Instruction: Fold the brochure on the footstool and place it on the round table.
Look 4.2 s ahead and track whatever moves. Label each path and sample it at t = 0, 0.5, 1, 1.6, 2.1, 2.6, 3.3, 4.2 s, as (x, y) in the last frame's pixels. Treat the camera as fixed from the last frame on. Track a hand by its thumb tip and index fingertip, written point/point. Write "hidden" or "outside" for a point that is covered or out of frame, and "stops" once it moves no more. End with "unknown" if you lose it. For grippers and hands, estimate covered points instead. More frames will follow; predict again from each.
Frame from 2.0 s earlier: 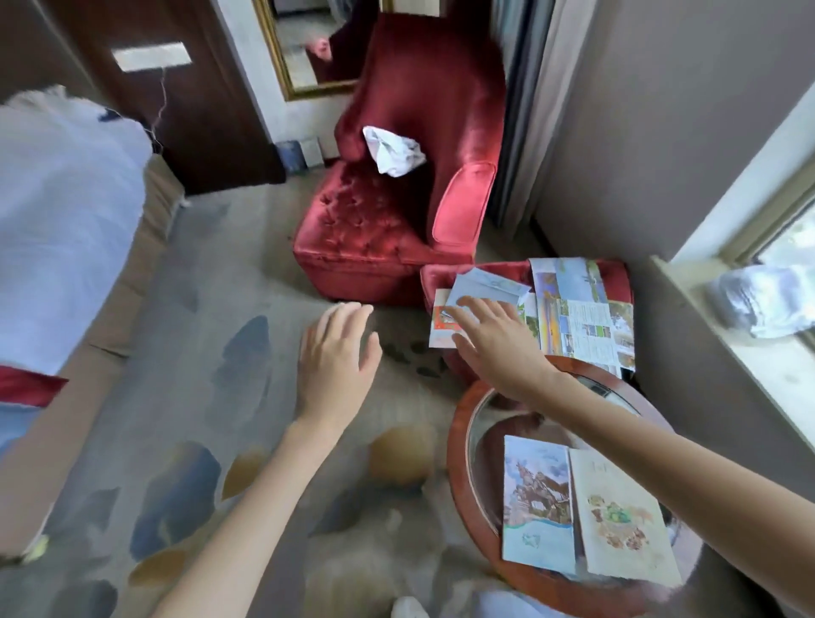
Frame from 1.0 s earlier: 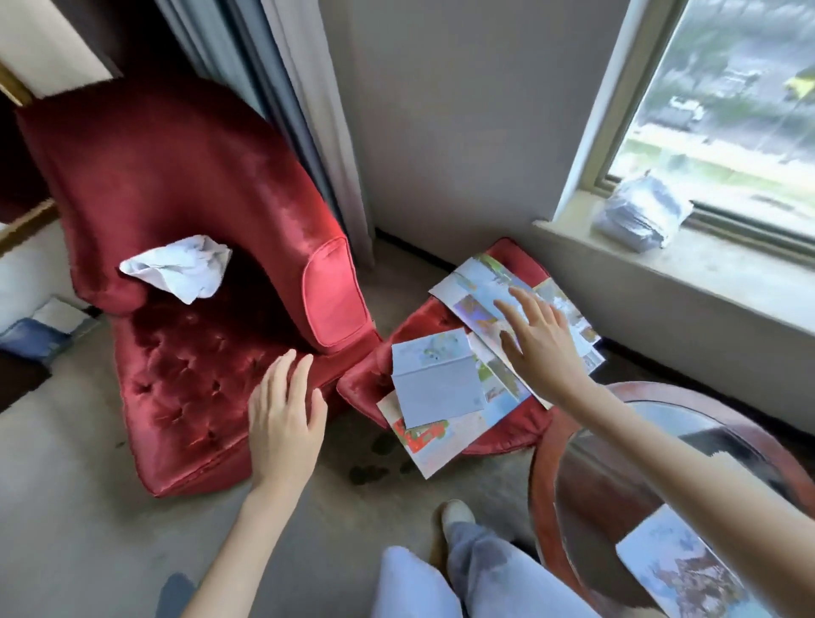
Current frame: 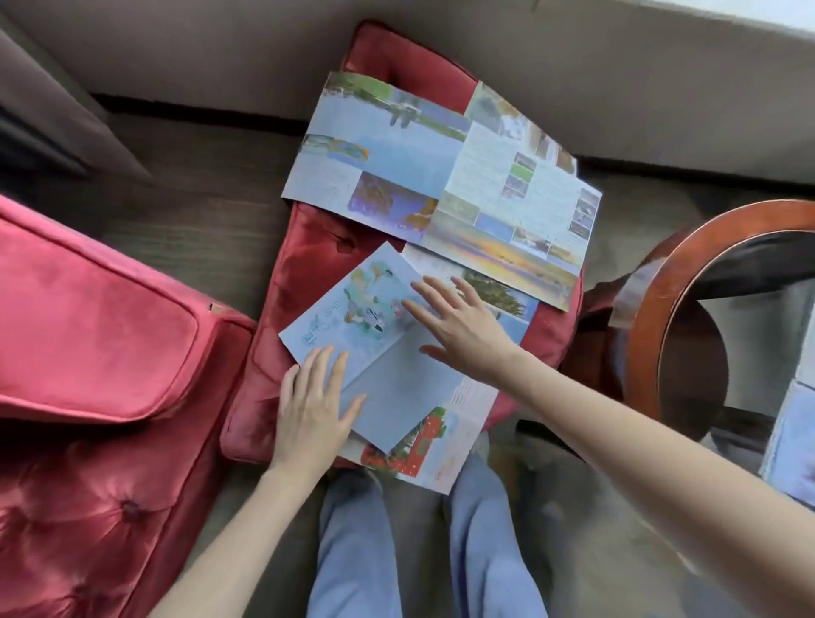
light blue illustrated brochure: (376, 344) (389, 352) (444, 296) (751, 323) outside outside outside outside
left hand: (360, 393)/(338, 359) (362, 406)/(359, 369) (363, 335)/(375, 315) (619, 356)/(663, 291) outside outside outside outside
right hand: (421, 345)/(405, 294) (442, 328)/(417, 313) (505, 271)/(506, 241) (784, 356)/(780, 312) outside outside outside outside

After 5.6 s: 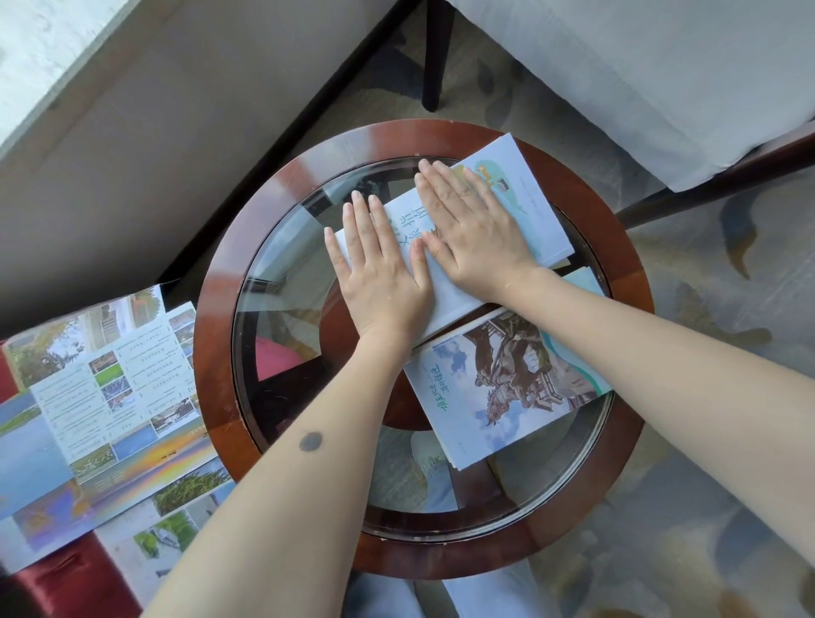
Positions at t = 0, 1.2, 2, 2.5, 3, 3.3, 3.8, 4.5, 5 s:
light blue illustrated brochure: (452, 229) (438, 247) (455, 228) stops
fold-out brochure with colorful landscape cover: (83, 433) (83, 433) (83, 433) (101, 422) (86, 458) (97, 533) (146, 549) (149, 575) (206, 535)
left hand: (410, 238)/(365, 202) (413, 237)/(369, 197) outside/(115, 591) outside outside outside outside outside outside
right hand: (424, 230)/(424, 174) (463, 206)/(493, 140) (156, 537)/(164, 526) (202, 435)/(234, 380) (192, 482)/(190, 454) (182, 603)/(182, 567) outside outside outside

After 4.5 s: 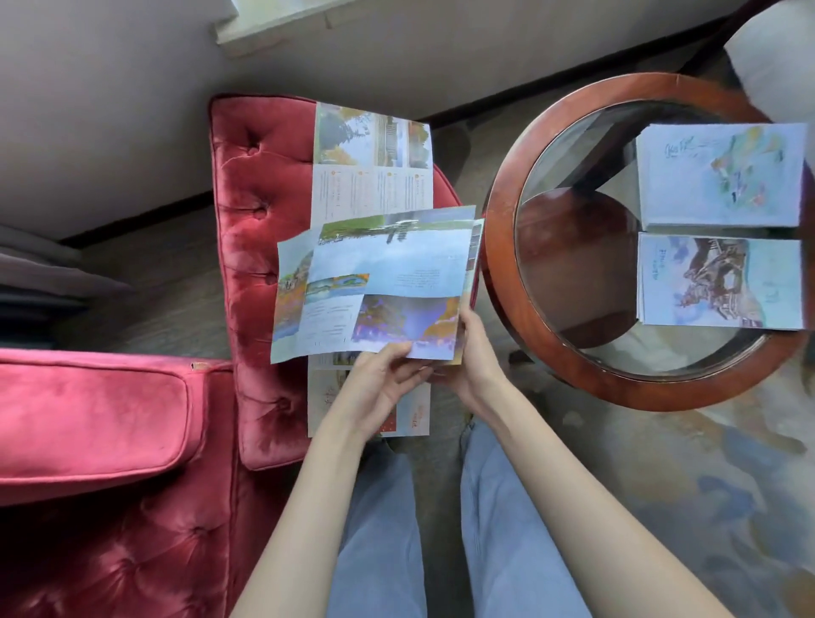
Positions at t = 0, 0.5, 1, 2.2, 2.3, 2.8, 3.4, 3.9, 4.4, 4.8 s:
fold-out brochure with colorful landscape cover: (382, 287) (397, 299) (407, 298) (375, 335) (397, 316) (484, 218) (612, 245) (665, 277) (659, 281) (655, 284)
left hand: (414, 347)/(423, 335) (345, 347)/(363, 349) (324, 333)/(337, 322) (447, 316)/(457, 292) (441, 306)/(451, 297) (457, 241)/(462, 262) (662, 266)/(650, 259) (654, 290)/(641, 287) (651, 307)/(639, 304) (650, 306)/(635, 296)
right hand: (446, 308)/(410, 322) (450, 335)/(444, 322) (459, 345)/(455, 330) (453, 314)/(442, 312) (474, 298)/(459, 299) (651, 213)/(636, 218) (703, 278)/(686, 269) (781, 287)/(790, 280) (787, 295)/(799, 286) (787, 297)/(796, 288)

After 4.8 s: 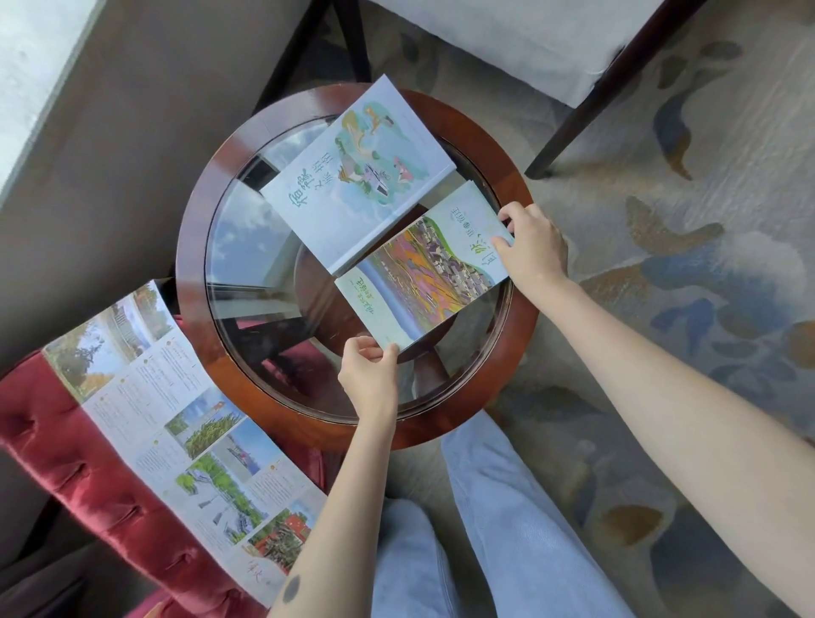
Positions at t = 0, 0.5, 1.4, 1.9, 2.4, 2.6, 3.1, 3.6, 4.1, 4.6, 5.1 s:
fold-out brochure with colorful landscape cover: (427, 268) (446, 264) (470, 245) (451, 234) stops
fold-out brochure with red monument cover: (189, 436) (189, 436) (189, 436) (189, 436) (210, 428) (217, 430) (203, 452) (175, 469) (172, 469) (263, 473) (281, 457)
left hand: (391, 341)/(376, 339) (317, 383)/(325, 370) (215, 456)/(224, 441) (212, 527)/(218, 510) (239, 570)/(213, 571) (244, 567)/(218, 566) (217, 609)/(184, 602) outside/(131, 598) outside (230, 590)/(231, 590) (271, 584)/(270, 577)
right hand: (498, 234)/(503, 217) (396, 269)/(418, 223) (320, 315)/(324, 278) (244, 474)/(243, 467) (294, 489)/(307, 468) (300, 504)/(311, 485) (296, 523)/(293, 516) (245, 529)/(227, 492) (255, 540)/(261, 535) (312, 499)/(317, 497) (349, 514)/(352, 506)

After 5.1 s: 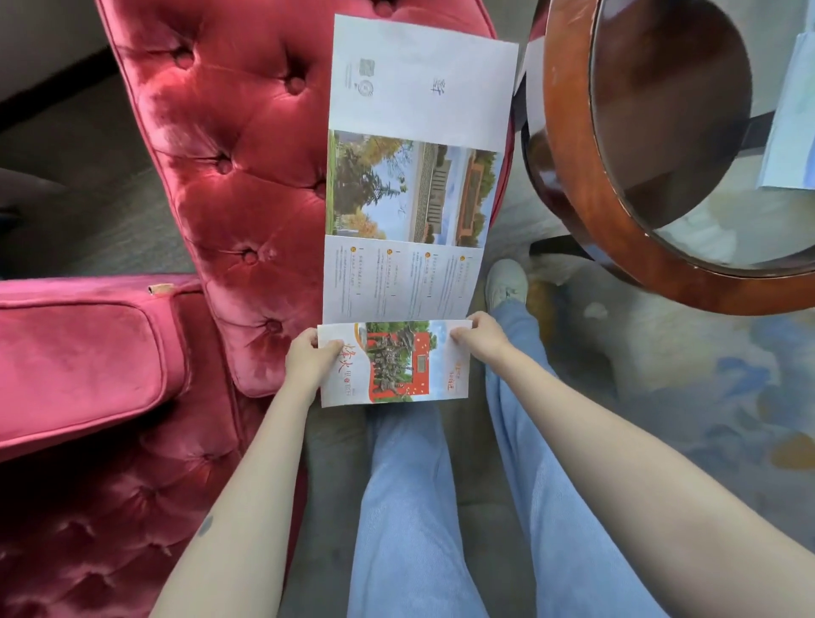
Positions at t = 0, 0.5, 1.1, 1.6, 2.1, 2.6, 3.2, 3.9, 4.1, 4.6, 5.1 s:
fold-out brochure with red monument cover: (407, 229) (395, 218) (373, 192) (364, 186) (372, 184) (377, 166) (400, 148) (361, 173) (376, 183) (531, 214) (627, 125)
left hand: (336, 343)/(334, 336) (321, 342)/(308, 318) (302, 320)/(299, 299) (272, 297)/(251, 260) (286, 295)/(290, 278) (224, 274)/(203, 243) (379, 234)/(374, 237) (349, 236)/(348, 203) (357, 215)/(341, 184) (542, 144)/(533, 116) outside
right hand: (456, 331)/(460, 326) (450, 331)/(466, 315) (480, 289)/(499, 255) (483, 265)/(476, 256) (427, 304)/(409, 266) (417, 227)/(416, 203) (427, 194)/(461, 136) (420, 187)/(435, 116) (445, 182)/(426, 153) (549, 170)/(523, 155) outside

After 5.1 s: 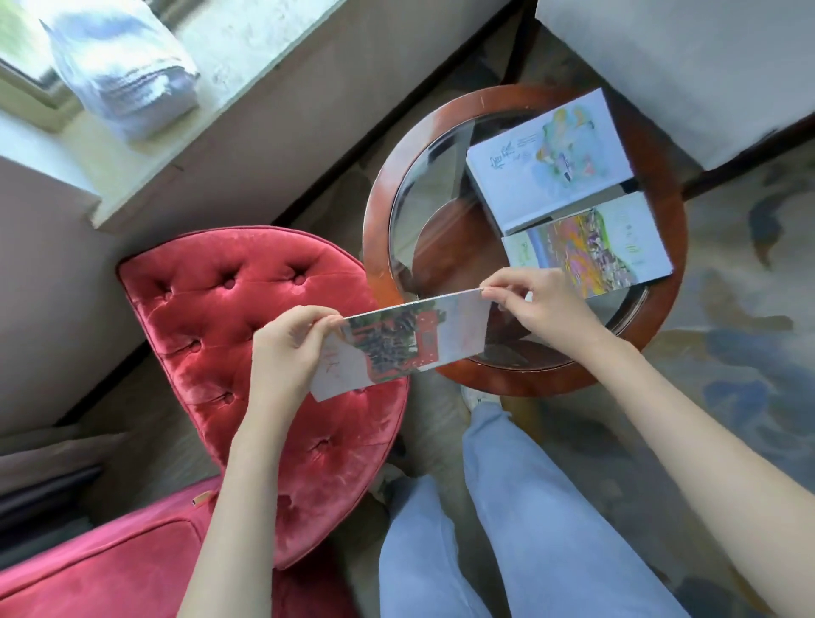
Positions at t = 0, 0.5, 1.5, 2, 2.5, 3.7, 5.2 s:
fold-out brochure with red monument cover: (399, 342) (432, 268) (580, 275) (572, 259) (604, 247) (582, 247) (571, 280)
left hand: (331, 317)/(340, 321) (365, 310)/(385, 310) (520, 288)/(520, 293) (514, 272)/(509, 277) (551, 256)/(538, 227) (557, 264)/(539, 234) (550, 327)/(549, 330)
right hand: (484, 291)/(476, 294) (478, 285)/(459, 276) (589, 232)/(592, 229) (590, 208)/(593, 206) (576, 234)/(572, 219) (605, 247)/(617, 207) (604, 271)/(623, 234)

